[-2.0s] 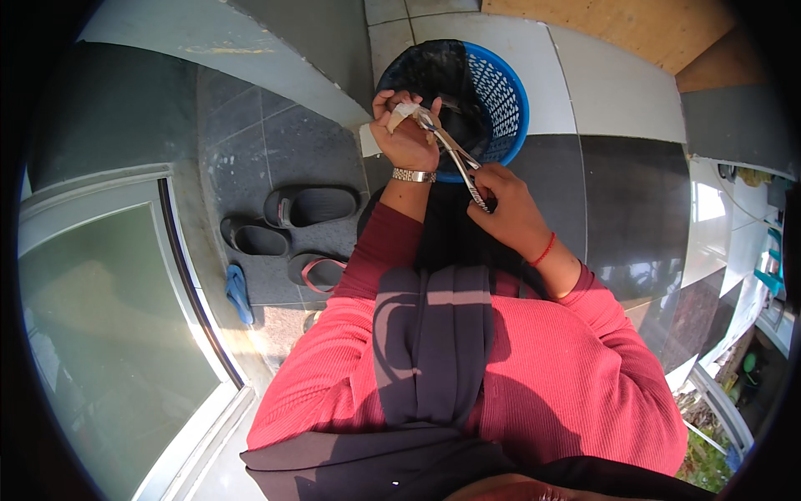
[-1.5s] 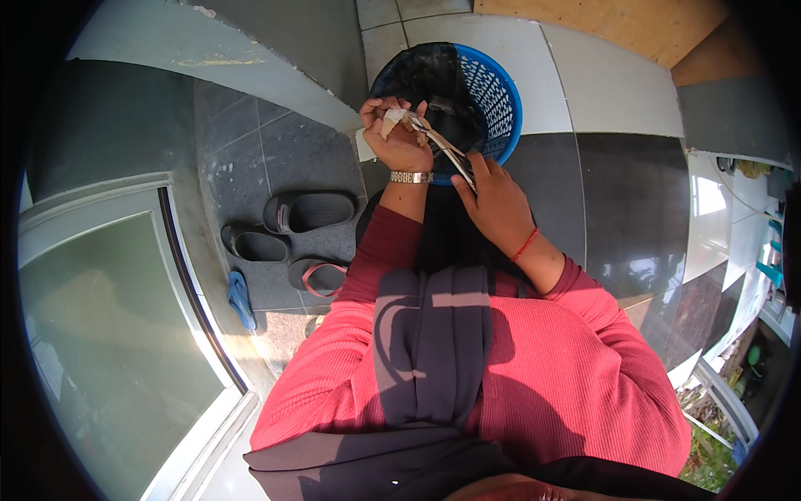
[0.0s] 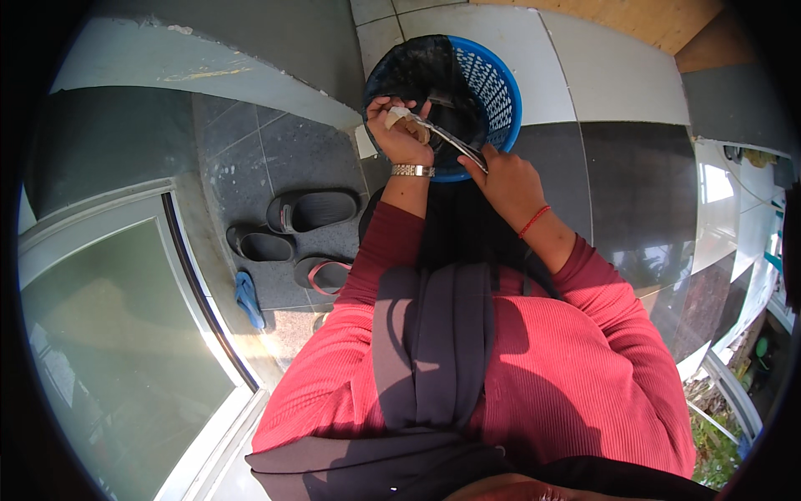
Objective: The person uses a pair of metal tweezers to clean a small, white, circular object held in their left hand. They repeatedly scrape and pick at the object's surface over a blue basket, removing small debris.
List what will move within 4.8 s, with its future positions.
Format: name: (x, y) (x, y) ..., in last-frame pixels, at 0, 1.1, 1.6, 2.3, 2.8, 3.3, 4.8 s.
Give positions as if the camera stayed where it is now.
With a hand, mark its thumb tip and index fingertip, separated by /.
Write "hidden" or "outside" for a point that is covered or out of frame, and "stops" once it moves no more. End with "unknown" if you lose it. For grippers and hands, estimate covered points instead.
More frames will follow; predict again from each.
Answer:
metal plier-like tweezers: (448, 138) (460, 142) (457, 146) (452, 145) (456, 147) (464, 140) (473, 143)
small white curved dental cast: (402, 118) (405, 117) (399, 114) (399, 118) (408, 120) (426, 117) (419, 117)
left hand: (376, 111)/(385, 100) (378, 104)/(391, 95) (370, 113)/(383, 95) (378, 116)/(381, 100) (389, 106)/(393, 96) (411, 88)/(415, 89) (403, 101)/(412, 86)
right hand: (462, 161)/(492, 168) (476, 164)/(494, 168) (477, 184)/(488, 173) (471, 171)/(491, 157) (472, 171)/(493, 168) (479, 166)/(492, 170) (511, 199)/(495, 165)

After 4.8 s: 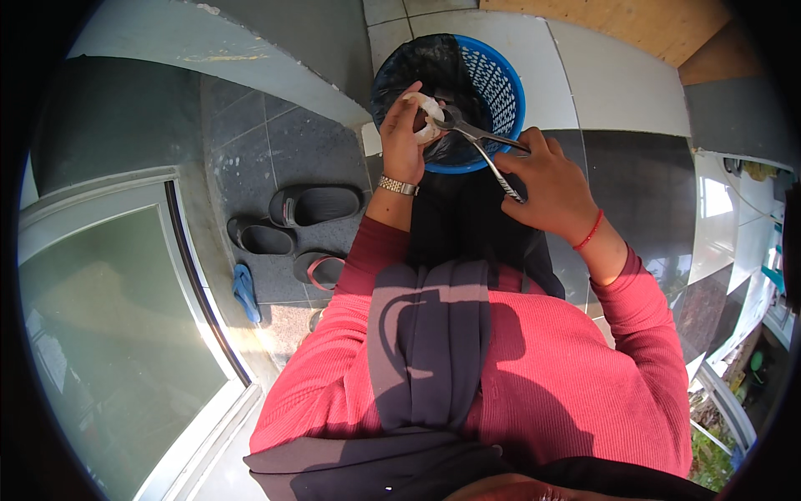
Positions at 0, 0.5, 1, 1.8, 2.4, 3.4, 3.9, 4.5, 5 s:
metal plier-like tweezers: (478, 142) (478, 138) (467, 121) (493, 121) (478, 133) (479, 76) (434, 78) (478, 127) (473, 146)
small white curved dental cast: (427, 115) (425, 115) (416, 110) (418, 100) (413, 105) (421, 103) (425, 134) (424, 167) (427, 117)
left hand: (412, 99)/(421, 85) (414, 98)/(422, 85) (410, 92)/(416, 82) (413, 91)/(415, 78) (402, 90)/(403, 74) (417, 99)/(402, 79) (374, 119)/(428, 92) (447, 175)/(437, 136) (407, 103)/(428, 96)
right hand: (513, 198)/(499, 163) (512, 183)/(502, 139) (495, 147)/(506, 121) (519, 159)/(517, 142) (507, 182)/(505, 160) (471, 113)/(471, 117) (445, 140)/(447, 117) (490, 175)/(496, 159) (491, 203)/(501, 185)

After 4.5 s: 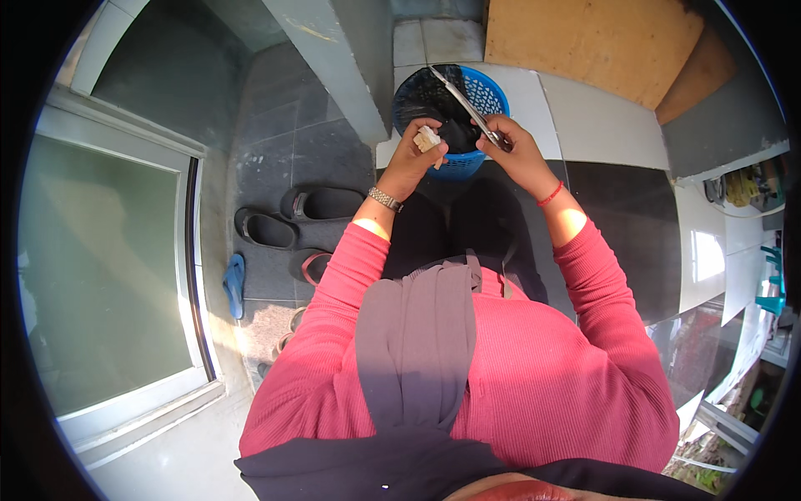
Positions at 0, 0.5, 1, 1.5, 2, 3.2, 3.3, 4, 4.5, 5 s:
metal plier-like tweezers: (469, 109) (467, 130) (459, 134) (466, 132) stops
small white curved dental cast: (428, 140) (433, 118) (435, 125) stops
left hand: (445, 145)/(440, 121) (420, 105)/(436, 103) (420, 105)/(436, 106) (423, 104)/(443, 102) (417, 106)/(431, 103) (413, 110)/(432, 106) (413, 110)/(433, 106) (417, 104)/(433, 103) stops
right hand: (478, 145)/(483, 136) (479, 172)/(487, 160) (479, 175)/(480, 157) (496, 170)/(490, 148) (498, 168)/(487, 137) (475, 148)/(488, 143) (475, 149)/(488, 144) (489, 174)/(490, 160) (495, 171)/(491, 156) (493, 160)/(490, 133)

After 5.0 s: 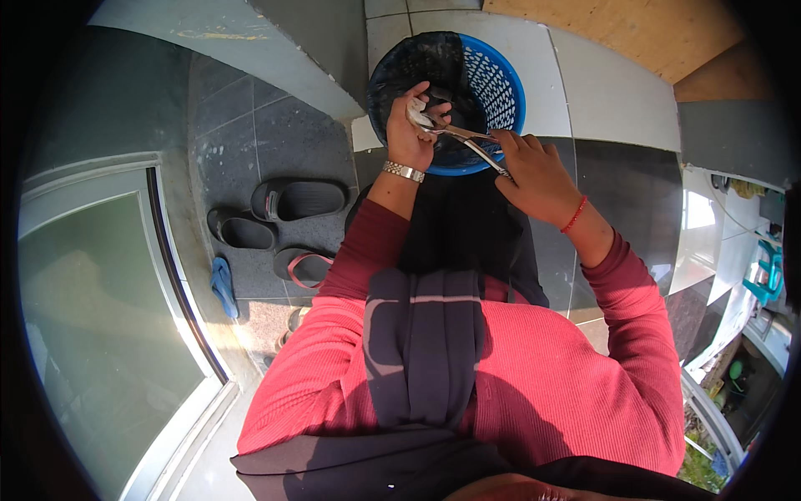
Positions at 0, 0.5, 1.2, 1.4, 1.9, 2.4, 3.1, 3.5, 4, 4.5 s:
metal plier-like tweezers: (468, 140) (467, 141) (467, 140) (466, 139) (480, 127) (468, 149) (458, 151) (454, 151) (464, 141) (456, 153)
left hand: (406, 92)/(426, 84) (405, 95)/(424, 85) (394, 93)/(425, 83) (386, 95)/(425, 84) (395, 90)/(427, 82) (397, 88)/(427, 77) (387, 96)/(410, 81) (381, 95)/(404, 81) stops
right hand: (502, 176)/(499, 138) (495, 174)/(493, 135) (490, 166)/(493, 134) (489, 164)/(498, 148) (500, 166)/(507, 154) (500, 201)/(499, 179) (496, 200)/(489, 174) (485, 198)/(482, 170) (486, 184)/(501, 172) (485, 207)/(488, 185)

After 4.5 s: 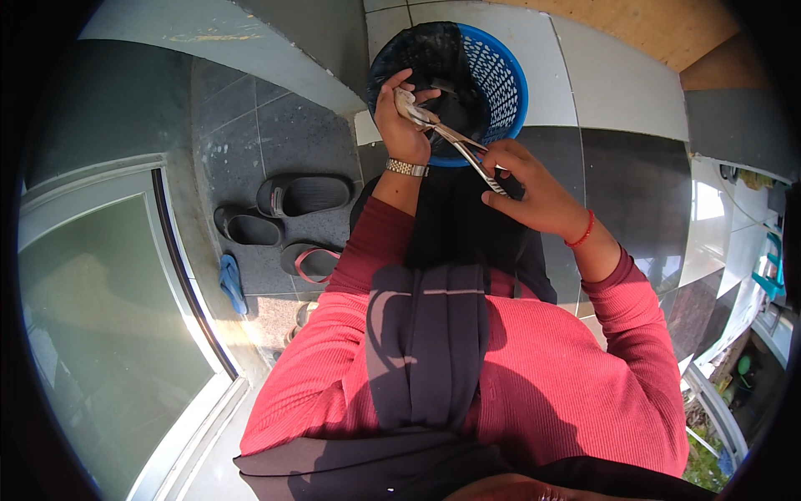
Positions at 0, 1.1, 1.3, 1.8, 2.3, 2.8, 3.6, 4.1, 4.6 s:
metal plier-like tweezers: (457, 144) (469, 137) (468, 140) (464, 146) (465, 142) (464, 149) (492, 134) (493, 146) (473, 166)
left hand: (380, 86)/(407, 70) (381, 84)/(412, 72) (384, 83)/(416, 69) (392, 83)/(423, 69) (390, 83)/(417, 70) (405, 84)/(432, 75) (396, 90)/(425, 81) (393, 96)/(426, 81) (409, 88)/(443, 92)
right hand: (488, 198)/(491, 175) (492, 173)/(501, 151) (499, 182)/(508, 172) (492, 200)/(497, 184) (501, 182)/(491, 138) (489, 194)/(496, 157) (516, 184)/(519, 172) (512, 216)/(514, 189) (511, 235)/(501, 202)

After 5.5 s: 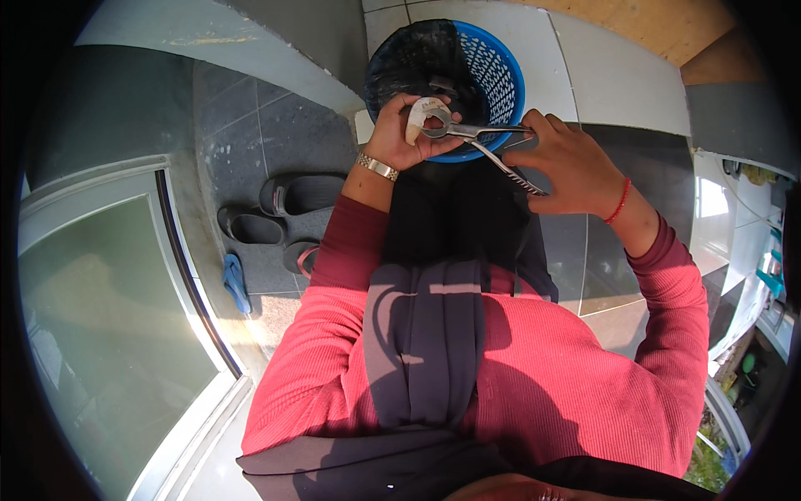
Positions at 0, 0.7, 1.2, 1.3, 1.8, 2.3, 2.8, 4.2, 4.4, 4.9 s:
metal plier-like tweezers: (479, 140) (473, 145) (480, 164) (490, 179) (524, 157) (470, 182) (466, 138) (476, 109) (479, 112) (455, 145)
small white curved dental cast: (425, 113) (429, 111) (430, 111) (432, 113) (424, 146) (423, 123) (422, 98) (421, 94) (419, 89) (413, 90)
left hand: (418, 91)/(446, 100) (418, 95)/(450, 100) (415, 96)/(447, 100) (412, 96)/(445, 101) (404, 130)/(443, 130) (415, 102)/(447, 110) (417, 80)/(442, 90) (410, 75)/(437, 83) (403, 73)/(431, 77) (391, 77)/(422, 74)
right hand: (538, 195)/(512, 164) (511, 199)/(507, 148) (502, 209)/(489, 177) (520, 214)/(487, 186) (508, 211)/(516, 190) (488, 245)/(486, 210) (498, 204)/(491, 169) (508, 135)/(498, 108) (505, 137)/(506, 123) (480, 209)/(479, 181)

